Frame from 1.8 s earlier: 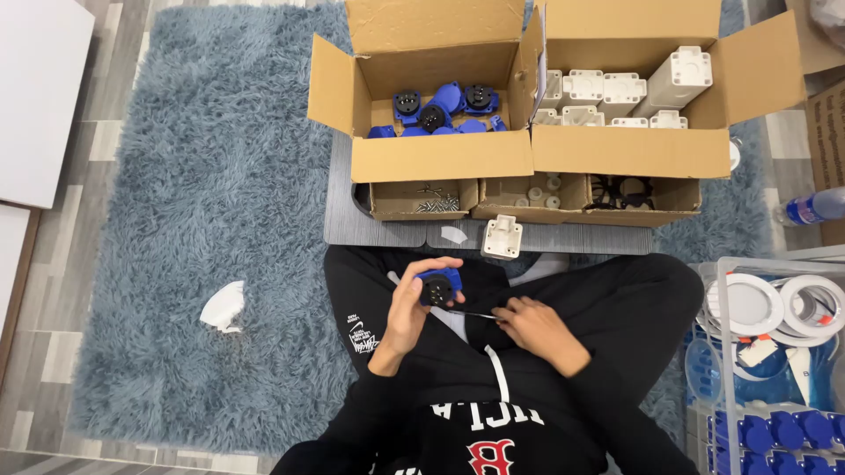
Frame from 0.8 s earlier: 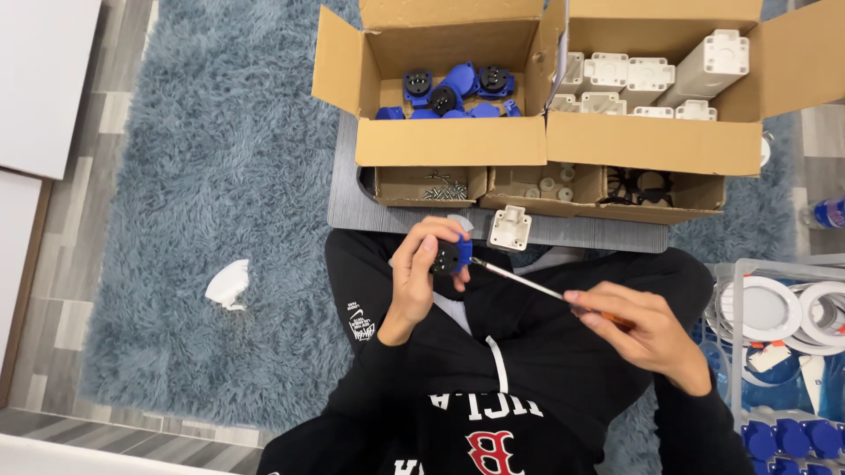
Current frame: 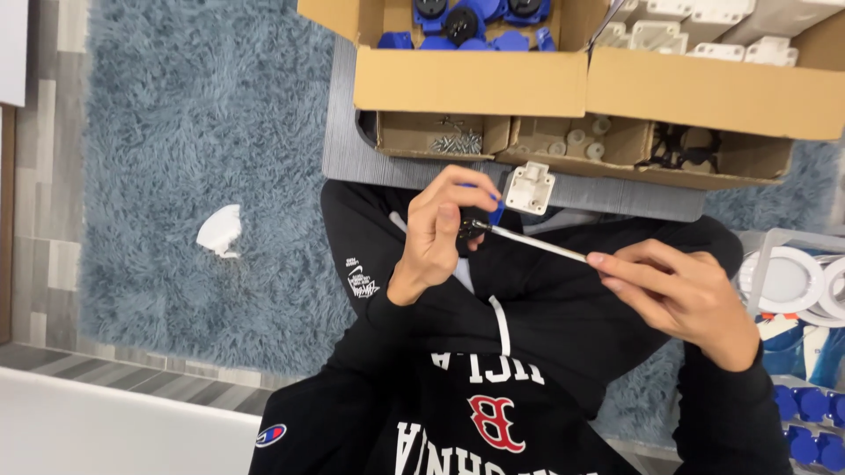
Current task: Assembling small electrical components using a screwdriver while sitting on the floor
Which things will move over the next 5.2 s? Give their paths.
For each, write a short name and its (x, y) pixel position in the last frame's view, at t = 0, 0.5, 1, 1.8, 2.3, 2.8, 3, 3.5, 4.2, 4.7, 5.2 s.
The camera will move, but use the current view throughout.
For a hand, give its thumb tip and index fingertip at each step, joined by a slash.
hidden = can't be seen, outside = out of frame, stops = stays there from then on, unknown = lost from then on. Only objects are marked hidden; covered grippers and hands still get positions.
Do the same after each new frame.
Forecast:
blue socket with black core and flip lid: (477, 223) (484, 224) (490, 216) (495, 213) (494, 223) (505, 224) (497, 220) (493, 224) (470, 223) (465, 221) (445, 193)
orange-handled screwdriver: (578, 257) (583, 253) (583, 254) (593, 244) (576, 256) (572, 271) (586, 272) (563, 271) (546, 272) (546, 271) (571, 249)
left hand: (448, 206)/(495, 209) (468, 210)/(497, 215) (483, 196)/(505, 207) (493, 179)/(505, 198) (503, 197)/(503, 212) (507, 204)/(510, 218) (502, 200)/(506, 216) (495, 204)/(501, 217) (466, 210)/(476, 218) (461, 210)/(471, 218) (418, 159)/(456, 182)
right hand: (607, 277)/(592, 256) (615, 278)/(599, 255) (605, 283)/(599, 256) (635, 250)/(603, 251) (594, 280)/(588, 255) (597, 291)/(578, 262) (598, 301)/(608, 276) (589, 281)/(571, 270) (574, 282)/(556, 287) (576, 272)/(557, 284) (584, 282)/(597, 258)

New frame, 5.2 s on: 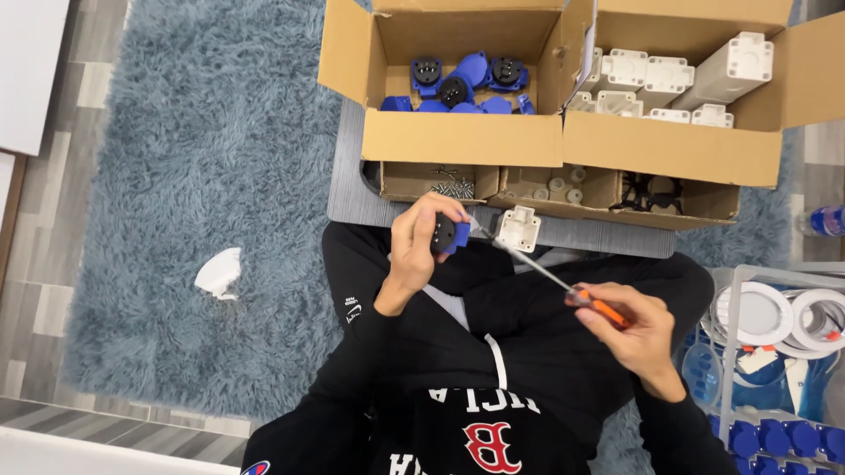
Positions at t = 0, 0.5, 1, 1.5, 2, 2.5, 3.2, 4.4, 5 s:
blue socket with black core and flip lid: (449, 234) (472, 239) (481, 237) (483, 238) (481, 236) (486, 239) (484, 241) (486, 242) (476, 238)
orange-handled screwdriver: (562, 285) (544, 277) (583, 281) (589, 292) (607, 291) (602, 293) (588, 287) (587, 292) (560, 299)
left hand: (426, 204)/(458, 224) (453, 215)/(484, 228) (477, 211)/(487, 232) (481, 212)/(492, 228) (476, 208)/(488, 227) (481, 212)/(493, 228) (478, 209)/(497, 228) (480, 206)/(495, 230) (465, 202)/(481, 226)
right hand: (577, 315)/(587, 292) (578, 305)/(601, 294) (582, 295)/(600, 287) (583, 299)/(591, 290) (569, 300)/(580, 285) (572, 310)/(586, 296) (578, 303)/(594, 298) (565, 313)/(582, 307) (546, 311)/(560, 299)

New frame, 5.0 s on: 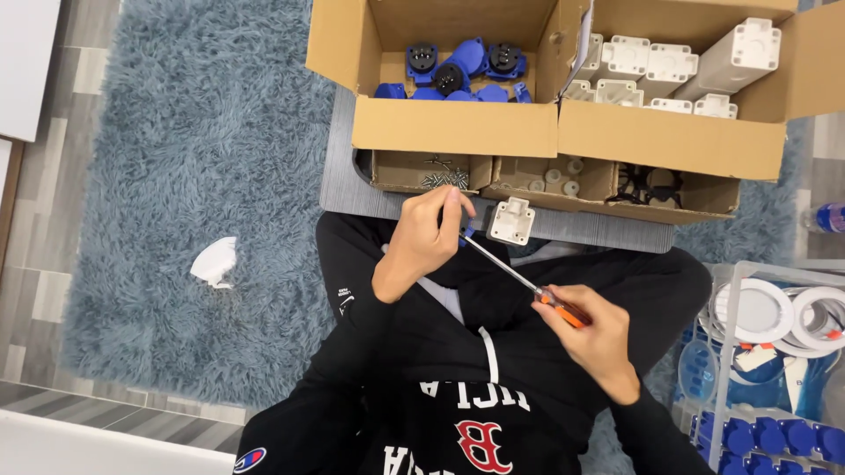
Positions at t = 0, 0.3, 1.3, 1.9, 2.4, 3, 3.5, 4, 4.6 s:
blue socket with black core and flip lid: (466, 227) (461, 229) (434, 221) (468, 249) (503, 271) (503, 280) (506, 288) (496, 290) (494, 287)
orange-handled screwdriver: (529, 285) (529, 290) (516, 281) (516, 315) stops
left hand: (455, 190)/(472, 215) (455, 192)/(469, 216) (453, 240)/(448, 193) (487, 270)/(484, 227) (494, 267)/(515, 255) (484, 259)/(507, 265) (487, 264)/(514, 271) (485, 268)/(505, 268) (491, 288)/(505, 256)
right hand: (538, 303)/(552, 291) (530, 303)/(540, 284) (528, 293)/(529, 289) (508, 289)/(510, 273) (488, 290)/(514, 257) (512, 301)/(517, 262) (555, 270)/(532, 279) (496, 313)/(512, 279) (480, 311)/(512, 271)

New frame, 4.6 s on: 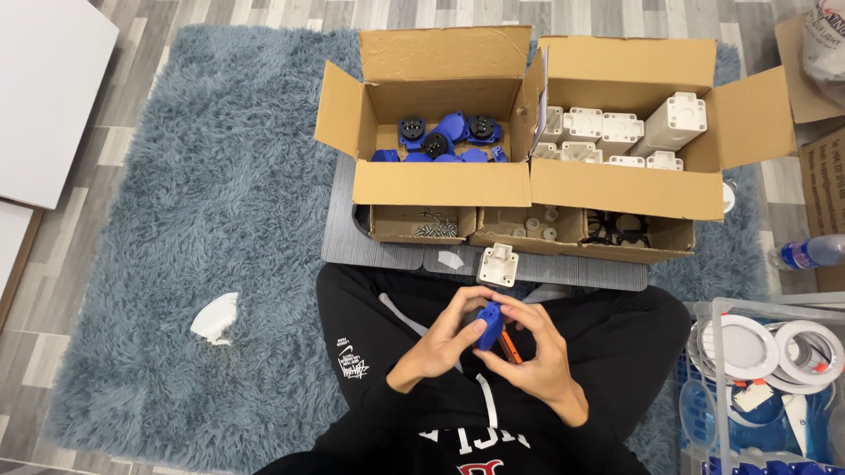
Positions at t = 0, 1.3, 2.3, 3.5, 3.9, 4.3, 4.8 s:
left hand: (484, 324)/(496, 295) (490, 335)/(494, 297) (493, 348)/(494, 299) (475, 306)/(498, 295) (478, 306)/(496, 312) (477, 310)/(492, 315) (476, 326)/(493, 300)
right hand: (476, 349)/(503, 308) (506, 333)/(510, 317) (509, 334)/(510, 316) (480, 339)/(492, 309) (531, 314)/(513, 304) (520, 322)/(509, 306) (476, 355)/(504, 302)

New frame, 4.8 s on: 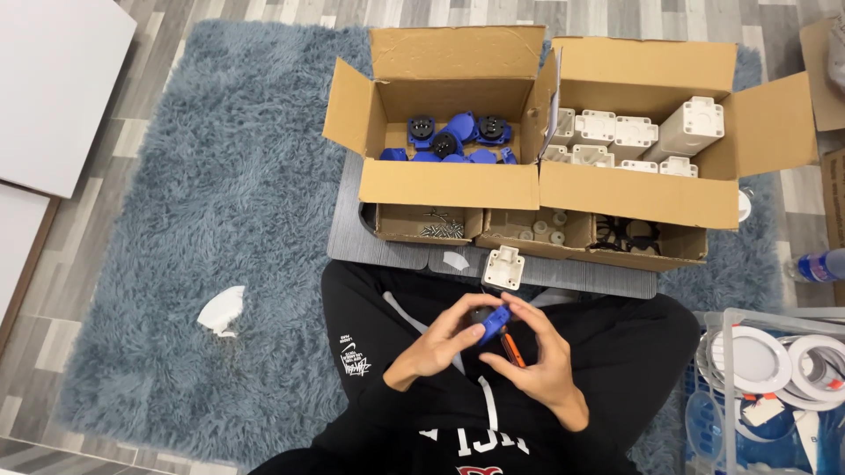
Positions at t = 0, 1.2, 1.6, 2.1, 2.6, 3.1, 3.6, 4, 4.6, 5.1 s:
blue socket with black core and flip lid: (490, 322) (501, 324) (501, 321) (498, 323) (500, 320) (500, 324) (493, 323) (472, 242) (451, 195) (435, 158)
left hand: (482, 328)/(500, 302) (504, 347)/(502, 307) (499, 340)/(499, 295) (500, 344)/(500, 308) (499, 342)/(499, 298) (504, 350)/(503, 309) (493, 331)/(494, 314) (476, 253)/(468, 220) (502, 238)/(496, 214) (530, 295)/(491, 248)
right hand: (482, 357)/(511, 305) (523, 336)/(521, 301) (513, 338)/(516, 315) (516, 346)/(524, 301) (515, 337)/(517, 317) (524, 332)/(523, 319) (522, 338)/(532, 321) (516, 319)/(514, 312) (509, 317)/(506, 312) (509, 316)/(509, 312)

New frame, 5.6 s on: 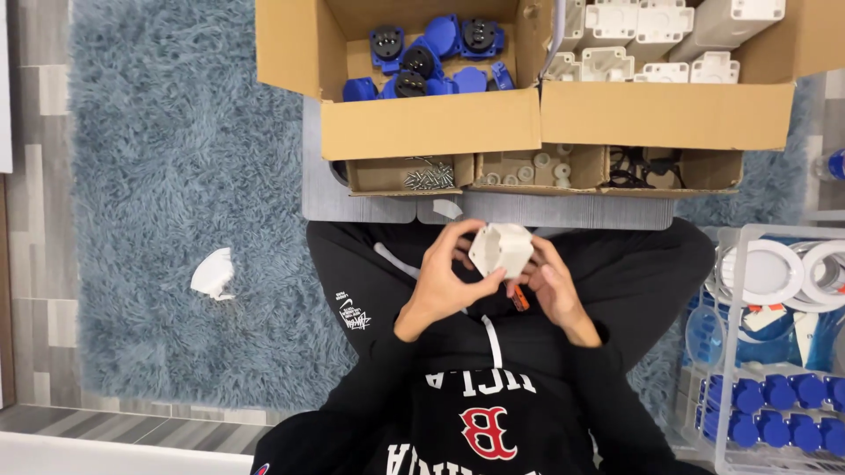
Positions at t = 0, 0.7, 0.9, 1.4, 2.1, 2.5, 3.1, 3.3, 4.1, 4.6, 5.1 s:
white square plastic housing: (500, 251) (499, 259) (499, 260) (496, 272) (477, 262) (478, 261) (438, 263) (442, 247) (483, 220) (488, 222) (478, 227)
small translucent plastic scrap: (446, 208) (446, 208) (446, 208) (446, 208) (446, 208) (446, 208) (436, 208) (453, 209) (525, 215) (508, 215) hidden
left hand: (503, 275)/(482, 222) (492, 282)/(484, 229) (493, 290)/(480, 234) (468, 271)/(483, 230) (449, 252)/(485, 225) (449, 253)/(482, 228) (454, 293)/(444, 232) (462, 276)/(439, 222) (496, 240)/(473, 194) (499, 243)/(477, 198) (494, 243)/(476, 201)
right hand: (545, 269)/(522, 238) (502, 288)/(523, 234) (501, 301)/(537, 231) (481, 303)/(527, 241) (483, 291)/(519, 232) (485, 288)/(511, 236) (446, 246)/(438, 217) (466, 238)/(457, 218) (532, 213)/(532, 209) (510, 211)/(511, 204) (485, 210)/(479, 205)

